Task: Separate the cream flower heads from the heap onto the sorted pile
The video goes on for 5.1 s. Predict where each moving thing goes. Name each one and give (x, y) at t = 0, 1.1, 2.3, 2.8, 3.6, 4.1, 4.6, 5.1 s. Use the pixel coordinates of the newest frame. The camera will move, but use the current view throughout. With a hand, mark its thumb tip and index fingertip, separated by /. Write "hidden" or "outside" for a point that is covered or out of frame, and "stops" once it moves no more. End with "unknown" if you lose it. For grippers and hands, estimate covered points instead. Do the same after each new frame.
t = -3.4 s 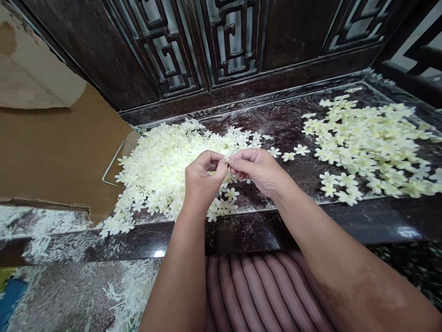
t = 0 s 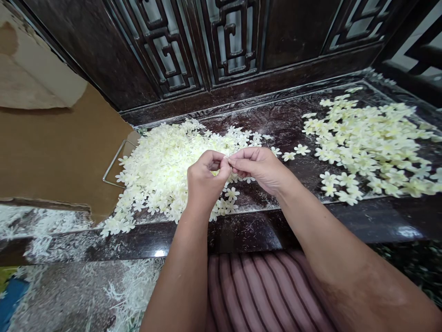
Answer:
left hand: (226, 162)/(228, 163) (230, 161)/(235, 158) (230, 160)/(234, 158) (227, 162)/(231, 161) (227, 162)/(231, 160) (226, 161)/(227, 162) (226, 158)/(229, 157) (228, 161)/(234, 157)
right hand: (225, 165)/(229, 165) (230, 156)/(233, 161) (231, 159)/(232, 162) (227, 161)/(230, 163) (229, 164)/(230, 164) (231, 164)/(231, 165) (223, 159)/(228, 161) (228, 156)/(232, 162)

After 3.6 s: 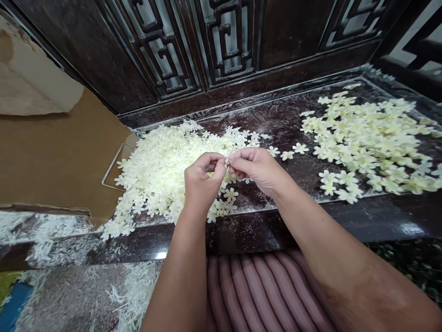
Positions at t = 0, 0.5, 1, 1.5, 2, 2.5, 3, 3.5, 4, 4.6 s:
small cream flower head: (227, 162) (226, 163) (225, 160) (227, 162) (227, 161) (214, 161) (226, 162) stops
left hand: (224, 163)/(228, 161) (223, 162)/(225, 163) (223, 159)/(226, 158) (225, 162)/(231, 158) (225, 162)/(229, 157) (213, 157)/(215, 160) (226, 160)/(228, 159) stops
right hand: (227, 165)/(227, 165) (228, 165)/(229, 166) (220, 161)/(225, 163) (225, 157)/(229, 163) (225, 158)/(229, 163) (234, 156)/(237, 158) (223, 159)/(227, 163) (226, 159)/(230, 164) stops

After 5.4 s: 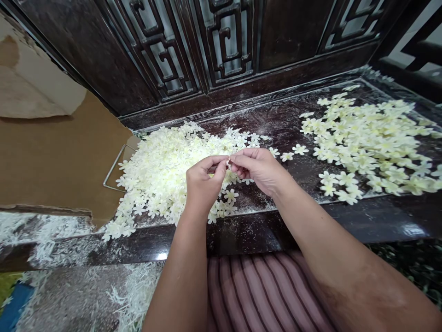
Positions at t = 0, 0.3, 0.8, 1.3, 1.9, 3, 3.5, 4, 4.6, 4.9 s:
small cream flower head: (228, 162) (228, 162) (227, 162) (226, 164) (225, 163) (305, 144) hidden hidden hidden hidden
cream flower head: (287, 156) (287, 156) (287, 156) (287, 156) (287, 156) (287, 156) (279, 155) (231, 158) (234, 165) (231, 167)
left hand: (226, 163)/(230, 158) (225, 162)/(229, 158) (227, 161)/(227, 159) (226, 160)/(224, 160) (231, 160)/(224, 165) (210, 154)/(213, 151) (214, 155)/(219, 152) (239, 162)/(240, 152) (237, 163)/(237, 160) (234, 167)/(235, 162)
right hand: (227, 159)/(229, 164) (222, 162)/(230, 165) (226, 161)/(229, 166) (224, 162)/(229, 169) (224, 167)/(228, 170) (306, 152)/(301, 141) (288, 160)/(282, 159) (237, 168)/(243, 170) (234, 170)/(240, 176) (234, 169)/(238, 177)

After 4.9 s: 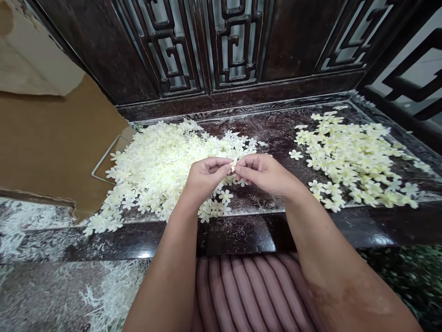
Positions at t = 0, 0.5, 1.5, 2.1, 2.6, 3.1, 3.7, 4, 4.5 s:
cream flower head: (233, 166) (231, 163) (231, 159) (222, 159) (227, 160) stops
left hand: (232, 167)/(234, 163) (234, 165)/(231, 161) (228, 163)/(230, 164) (221, 160)/(227, 159) (228, 161)/(230, 158) (228, 163)/(228, 164) stops
right hand: (233, 170)/(236, 178) (228, 169)/(231, 174) (233, 168)/(237, 170) (217, 164)/(229, 166) (225, 159)/(232, 166) (229, 157)/(235, 164) stops

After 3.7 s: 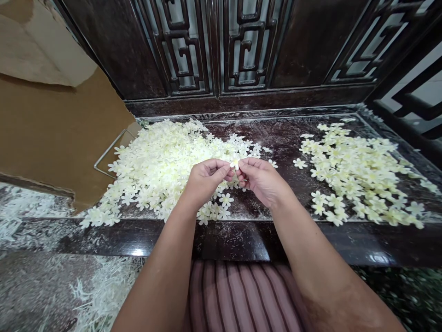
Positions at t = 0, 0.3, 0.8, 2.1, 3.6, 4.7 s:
right hand: (235, 162)/(237, 169) (234, 163)/(236, 169) (232, 163)/(237, 169) (230, 163)/(236, 170) (228, 167)/(232, 173) (225, 169)/(234, 173)

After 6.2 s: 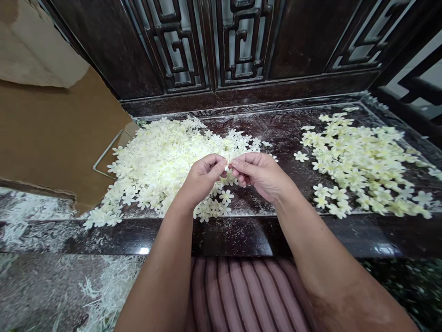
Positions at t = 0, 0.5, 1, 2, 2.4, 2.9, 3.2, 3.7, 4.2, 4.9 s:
cream flower head: (228, 165) (229, 165) (229, 165) (231, 160) (227, 162) (226, 164) (226, 164) (226, 164) (227, 163) (218, 158)
left hand: (229, 162)/(228, 171) (230, 163)/(229, 172) (230, 163)/(229, 172) (235, 165)/(233, 164) (228, 165)/(227, 164) (230, 166)/(228, 165) (230, 167)/(228, 165) (229, 167)/(228, 165) (234, 164)/(230, 164) (217, 153)/(216, 157)
right hand: (223, 163)/(232, 169) (222, 165)/(232, 169) (222, 166)/(232, 170) (231, 167)/(234, 168) (228, 166)/(230, 169) (228, 165)/(231, 172) (228, 167)/(230, 171) (228, 168)/(230, 171) (229, 167)/(233, 170) (236, 161)/(235, 163)

